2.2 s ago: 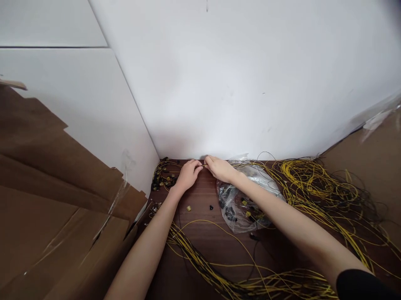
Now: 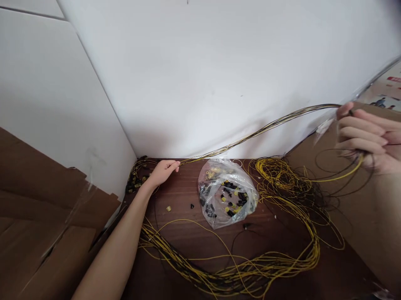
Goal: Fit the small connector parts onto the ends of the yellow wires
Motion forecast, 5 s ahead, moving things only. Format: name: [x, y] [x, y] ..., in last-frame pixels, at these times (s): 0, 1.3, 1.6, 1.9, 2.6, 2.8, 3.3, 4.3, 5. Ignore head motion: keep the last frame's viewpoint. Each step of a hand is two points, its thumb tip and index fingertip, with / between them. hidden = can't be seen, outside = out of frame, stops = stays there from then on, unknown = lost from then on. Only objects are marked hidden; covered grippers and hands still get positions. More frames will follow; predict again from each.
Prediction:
bundle of yellow and black wires with connectors: [241, 140] [243, 141] [239, 139] [225, 125] [259, 152] [250, 141] [261, 131] [205, 158] [206, 159]
left hand: [180, 162]/[176, 173] [240, 137]/[236, 146] [237, 136]/[234, 145] [224, 124]/[221, 132] [265, 154]/[261, 158] [252, 154]/[257, 137] [217, 166]/[213, 170] [184, 157]/[177, 157] [198, 165]/[195, 155]
right hand: [366, 107]/[343, 118] [276, 182]/[282, 195] [273, 202]/[261, 196] [278, 219]/[280, 234] [265, 164]/[251, 148] [273, 147]/[267, 164] outside/[382, 122] [248, 166]/[247, 168] [244, 177]/[243, 167]

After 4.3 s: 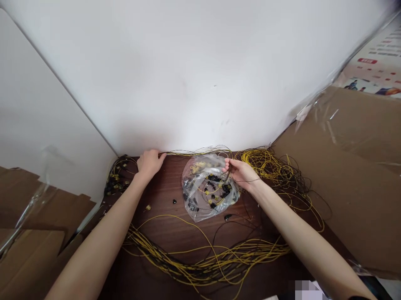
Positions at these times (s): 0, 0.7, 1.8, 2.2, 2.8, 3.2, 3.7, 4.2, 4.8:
bundle of yellow and black wires with connectors: [188, 154] [188, 154] [179, 158] stops
left hand: [166, 154]/[160, 155] [178, 161]/[176, 151] [271, 243]/[276, 218] [230, 299]/[243, 274] [155, 221]/[157, 220] [156, 222]/[158, 223] [160, 220]/[163, 217] [152, 228]/[163, 220] [142, 227]/[156, 220]
right hand: [228, 159]/[228, 161] [226, 170]/[225, 160] unknown

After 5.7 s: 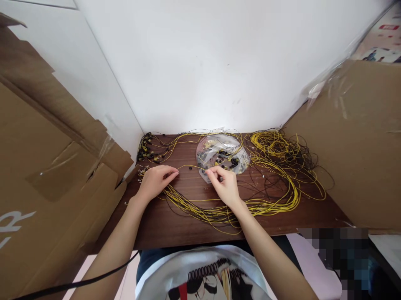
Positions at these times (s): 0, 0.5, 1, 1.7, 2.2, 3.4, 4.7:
single yellow wire: [192, 166] [191, 167] [211, 166] [201, 172] [213, 175] [225, 183] [224, 160]
left hand: [177, 173]/[178, 173] [178, 171]/[179, 170] [210, 169]/[214, 168] [182, 151]/[182, 151] [202, 165]/[207, 165] [222, 183]/[222, 187] [159, 146]/[161, 149]
right hand: [209, 171]/[207, 177] [208, 174]/[206, 178] [208, 171]/[207, 177] [225, 189]/[221, 197] [239, 188]/[236, 194] [235, 190]/[233, 198] [336, 185]/[329, 188]

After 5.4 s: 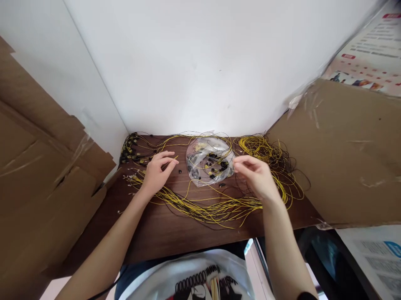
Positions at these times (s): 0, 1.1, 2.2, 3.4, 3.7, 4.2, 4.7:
single yellow wire: [204, 162] [186, 165] [186, 164] [190, 167] [190, 170] [185, 165] [188, 168]
small black connector: hidden hidden [207, 163] [195, 168] [193, 170] [188, 164] [192, 169]
left hand: [176, 162]/[179, 164] [183, 165]/[185, 166] [182, 169]/[187, 169] [190, 172]/[193, 167] [194, 173]/[193, 169] [190, 169]/[189, 166] [193, 172]/[191, 169]
right hand: [236, 165]/[235, 162] [199, 175]/[194, 173] [207, 169]/[203, 163] [199, 170]/[198, 172] [196, 172]/[196, 173] [202, 167]/[203, 175] [196, 173]/[198, 181]

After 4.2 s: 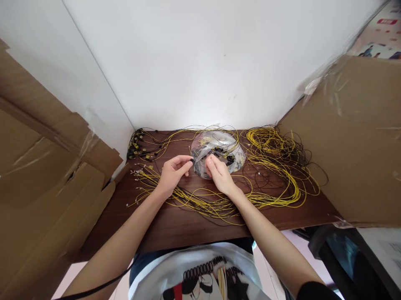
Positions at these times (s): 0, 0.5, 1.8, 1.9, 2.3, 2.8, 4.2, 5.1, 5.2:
single yellow wire: [189, 159] [192, 163] [197, 171] [197, 171] [196, 171] [193, 167] stops
small black connector: [192, 158] [196, 164] [201, 170] [201, 170] [200, 170] [196, 166] stops
left hand: [193, 163]/[193, 160] [197, 167]/[196, 164] [200, 173]/[202, 171] [200, 173]/[202, 171] [199, 173]/[200, 171] [196, 170]/[196, 165] [197, 170]/[196, 165] stops
right hand: [206, 161]/[207, 170] [200, 167]/[203, 175] [198, 173]/[199, 175] [198, 173]/[199, 175] [197, 173]/[199, 177] [197, 172]/[200, 178] [198, 171]/[197, 174] [202, 167]/[201, 169] [202, 167]/[201, 170]

